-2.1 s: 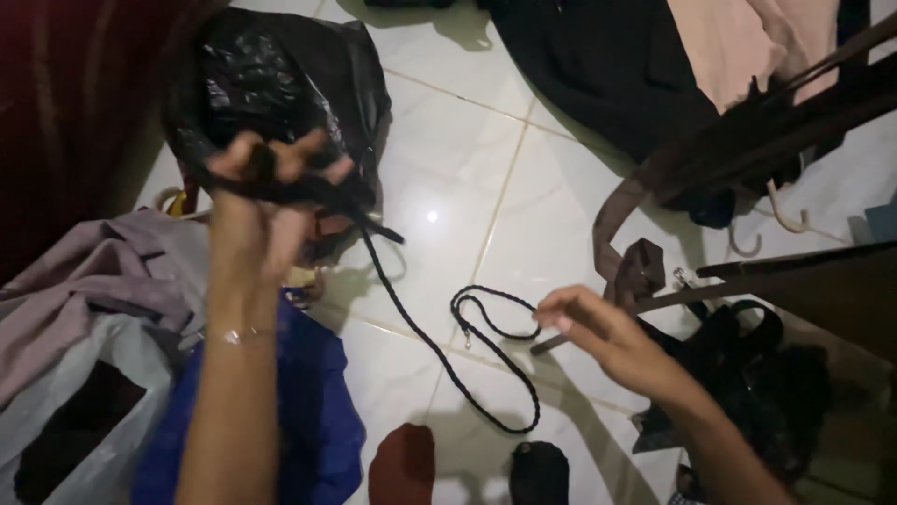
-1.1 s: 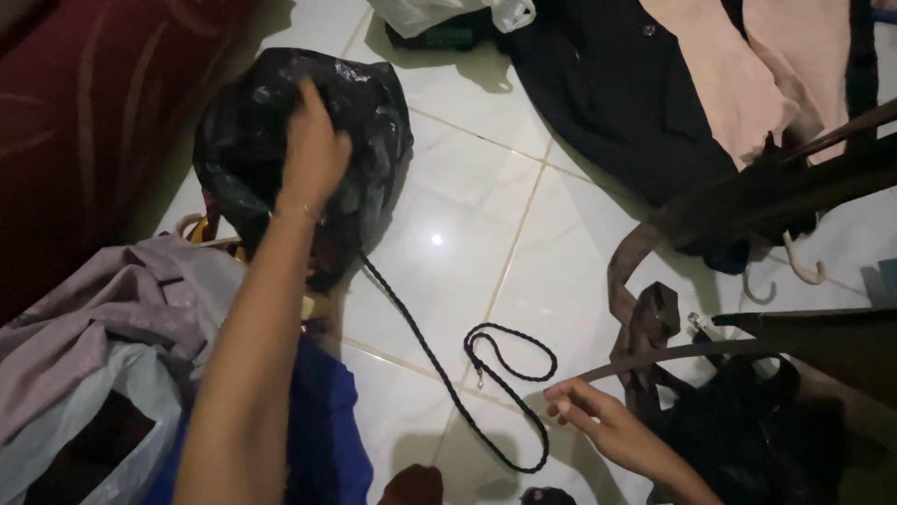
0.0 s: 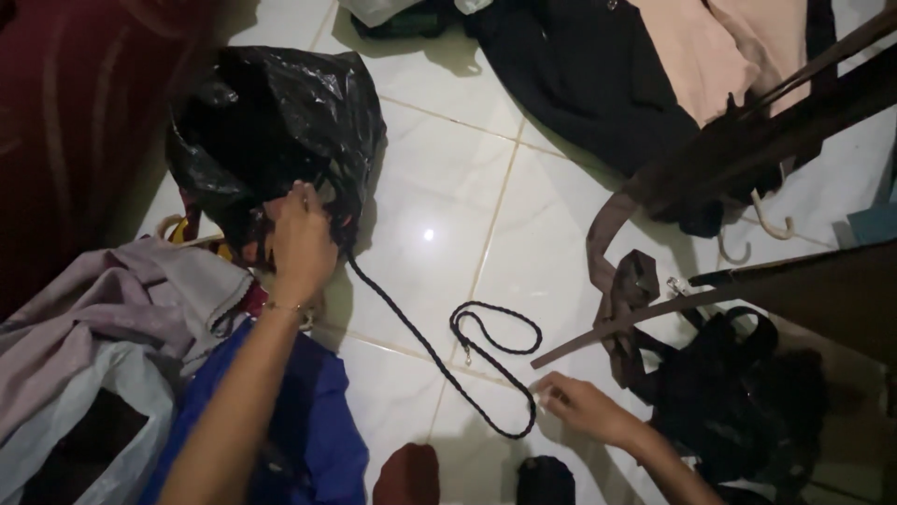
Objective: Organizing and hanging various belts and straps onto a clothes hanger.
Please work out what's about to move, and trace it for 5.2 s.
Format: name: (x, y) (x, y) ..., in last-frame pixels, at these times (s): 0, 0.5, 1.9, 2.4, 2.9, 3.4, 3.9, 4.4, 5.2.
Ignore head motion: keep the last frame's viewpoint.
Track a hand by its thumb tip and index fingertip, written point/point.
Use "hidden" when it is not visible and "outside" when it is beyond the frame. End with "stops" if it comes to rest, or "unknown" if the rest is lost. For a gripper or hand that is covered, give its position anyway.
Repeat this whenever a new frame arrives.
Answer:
black plastic bag: (276, 147) (284, 156) (295, 150) stops
left hand: (321, 224)/(306, 186) (329, 203)/(324, 188) (528, 344)/(540, 329) (545, 359)/(561, 349) (540, 351)/(545, 337) (543, 361)/(547, 320) (532, 343)/(540, 323) (530, 351)/(532, 332) (539, 362)/(553, 333)
right hand: (544, 401)/(542, 390) (543, 407)/(540, 401) (580, 350)/(563, 374) (568, 350)/(555, 338) (568, 350)/(555, 346) (564, 353)/(562, 348) (565, 361)/(564, 344) (567, 353)/(561, 344) (562, 350)/(555, 346)

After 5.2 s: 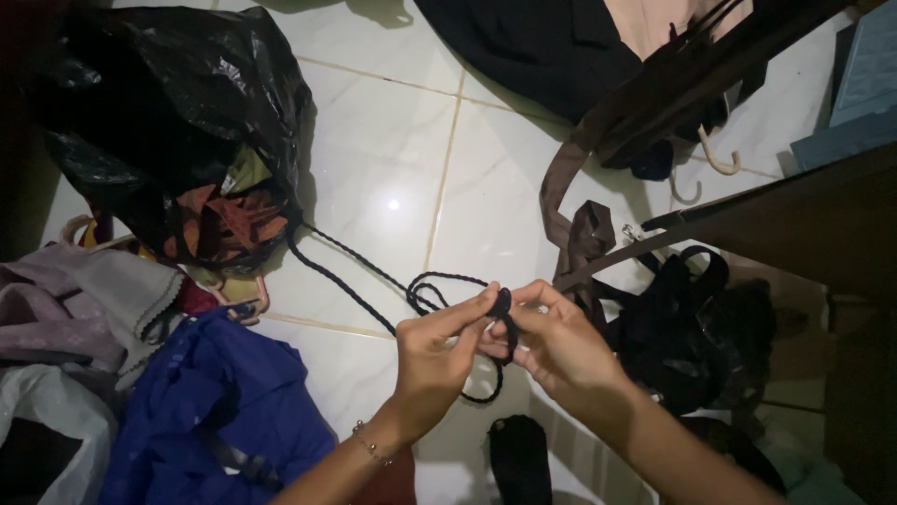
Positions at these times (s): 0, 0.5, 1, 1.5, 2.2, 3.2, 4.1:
knotted black braided cord: (500, 306) (492, 300) (484, 297) (469, 293) (500, 315) (501, 303) (489, 298)
left hand: (485, 318)/(496, 288) (480, 317)/(484, 284) (475, 307)/(483, 291) (451, 289)/(461, 277) (487, 330)/(491, 317) (473, 318)/(473, 303) (477, 303)/(481, 280)
right hand: (512, 303)/(506, 301) (511, 302)/(508, 292) (492, 317)/(501, 291) (529, 318)/(522, 307) (506, 306)/(497, 298) (508, 311)/(500, 302) (501, 315)/(487, 303)

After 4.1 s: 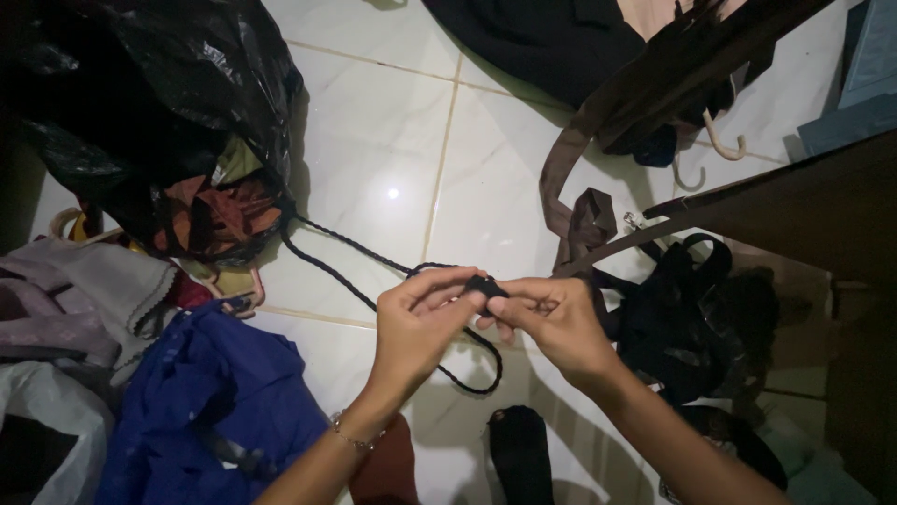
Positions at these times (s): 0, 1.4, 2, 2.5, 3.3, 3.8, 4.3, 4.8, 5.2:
knotted black braided cord: (482, 289) (450, 273) (471, 298) (485, 308) (499, 288) (480, 257) (487, 286) (481, 294) (478, 285)
left hand: (470, 294)/(474, 272) (453, 276)/(457, 255) (466, 301)/(470, 284) (486, 318)/(494, 292) (496, 320)/(494, 263) (416, 268)/(422, 270) (464, 309)/(476, 315) (477, 308)/(488, 319) (481, 305)/(493, 296)
right hand: (495, 306)/(482, 294) (496, 327)/(493, 326) (518, 303)/(522, 294) (507, 299)/(501, 286) (540, 308)/(523, 287) (647, 229)/(645, 204) (530, 267)/(519, 251) (498, 304)/(483, 268) (492, 292)/(485, 285)

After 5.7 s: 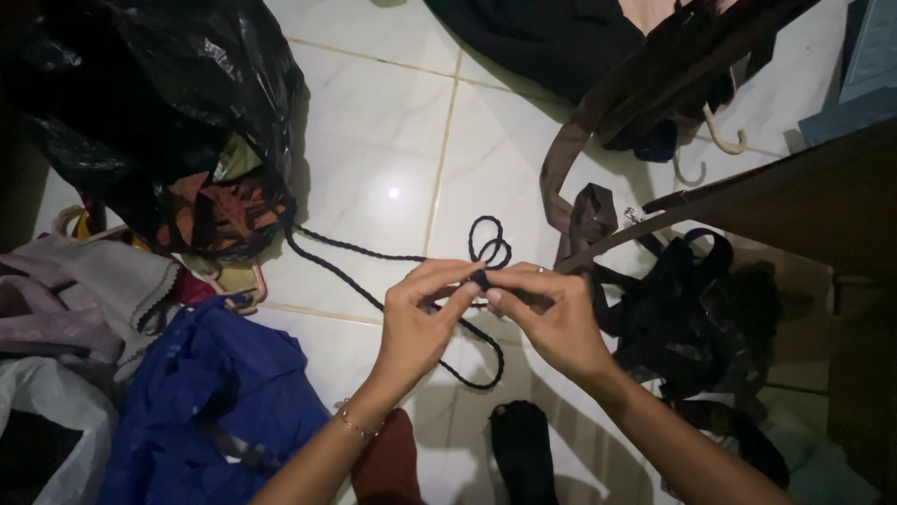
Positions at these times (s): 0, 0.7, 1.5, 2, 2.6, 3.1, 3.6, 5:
knotted black braided cord: (479, 281) (484, 276) (483, 275) (501, 300) (482, 275) (475, 265) (474, 271) (503, 294)
left hand: (476, 286)/(481, 265) (477, 288)/(485, 277) (471, 285)/(474, 274) (492, 316)/(493, 310) (473, 287)/(469, 258) (463, 282)/(467, 278) (459, 281)/(466, 256) (490, 313)/(502, 295)
right hand: (494, 296)/(483, 277) (507, 278)/(510, 259) (511, 284)/(498, 271) (501, 288)/(494, 273) (502, 281)/(490, 263) (548, 244)/(543, 226) (498, 315)/(493, 299) (517, 276)/(513, 265)

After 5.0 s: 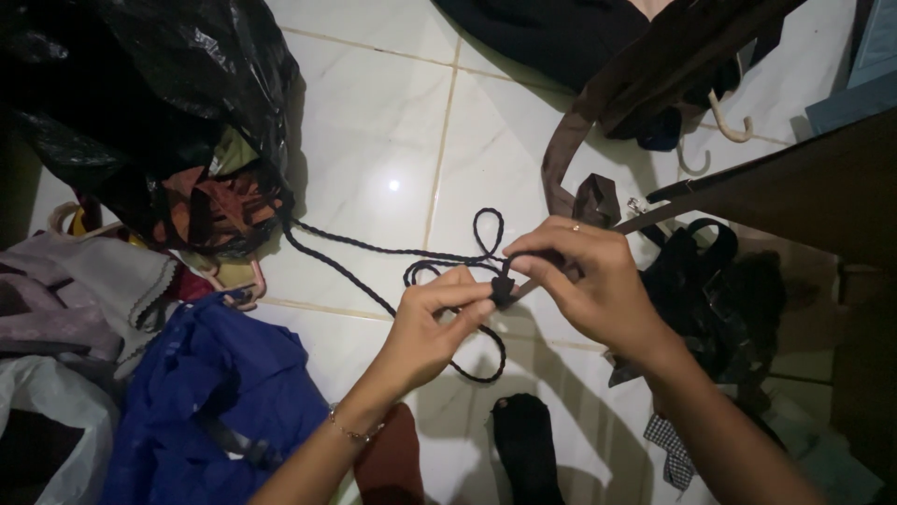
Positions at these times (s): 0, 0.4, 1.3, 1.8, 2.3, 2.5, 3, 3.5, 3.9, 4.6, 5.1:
knotted black braided cord: (502, 286) (483, 272) (479, 277) (475, 271) (476, 273) (480, 274) (479, 275) (478, 274) (485, 270) (481, 272) (470, 269)
left hand: (489, 306)/(501, 288) (472, 287)/(491, 278) (482, 287)/(485, 274) (470, 274)/(472, 259) (475, 281)/(459, 259) (478, 284)/(476, 263) (473, 285)/(474, 283) (469, 285)/(465, 285) (480, 286)/(479, 253) (477, 282)/(485, 264) (466, 274)/(474, 253)
right hand: (515, 268)/(511, 257) (508, 282)/(487, 272) (501, 278)/(493, 280) (501, 279)/(498, 275) (497, 287)/(483, 276) (497, 283)/(485, 277) (495, 281)/(487, 282) (496, 283)/(485, 271) (499, 281)/(494, 277) (496, 292)/(505, 281) (487, 302)/(508, 272)

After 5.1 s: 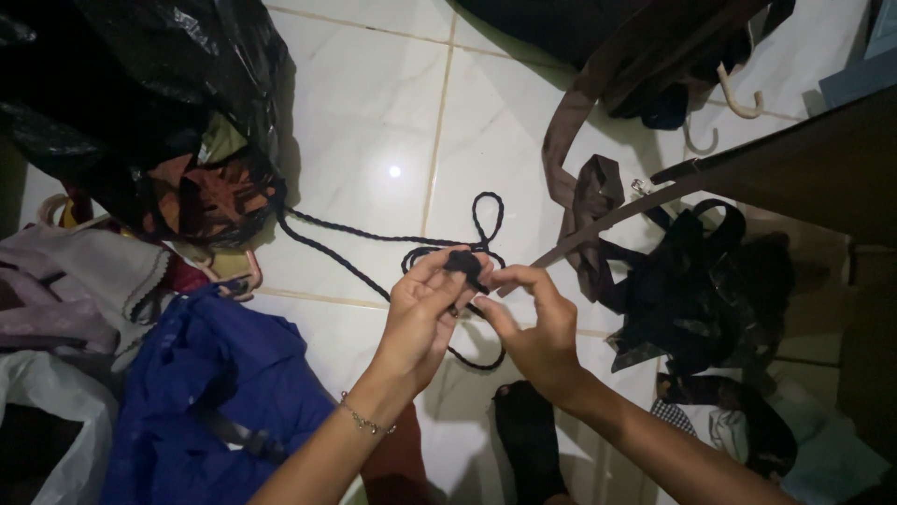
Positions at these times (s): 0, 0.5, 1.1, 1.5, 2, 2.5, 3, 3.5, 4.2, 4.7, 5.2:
black plastic bag: (149, 100) (149, 100) (149, 100) (149, 100) (149, 100) (149, 100) (149, 100) (132, 121) (297, 199) stops
knotted black braided cord: (464, 265) (475, 279) (403, 254) (396, 259) (359, 202) (296, 217) hidden hidden hidden hidden hidden
wide black fabric strap: (681, 269) (681, 269) (681, 269) (681, 269) (681, 269) (681, 269) (681, 269) (681, 269) (681, 269) (681, 286) (650, 289)
left hand: (459, 271)/(468, 249) (467, 286)/(478, 261) (379, 254)/(383, 245) (329, 242)/(340, 246) (148, 256)/(200, 238) (259, 233)/(260, 206) (178, 182)/(185, 181) (123, 39)/(68, 8) (314, 274)/(318, 258) (526, 330)/(563, 279) (573, 285)/(576, 275)
right hand: (481, 299)/(502, 268) (491, 285)/(488, 260) (482, 276)/(490, 214) (514, 236)/(508, 223) (497, 190)/(487, 191) (503, 219)/(490, 221) (494, 280)/(490, 291) (503, 305)/(496, 309) (596, 315)/(594, 311) (610, 312)/(616, 301) (569, 331)/(602, 298)

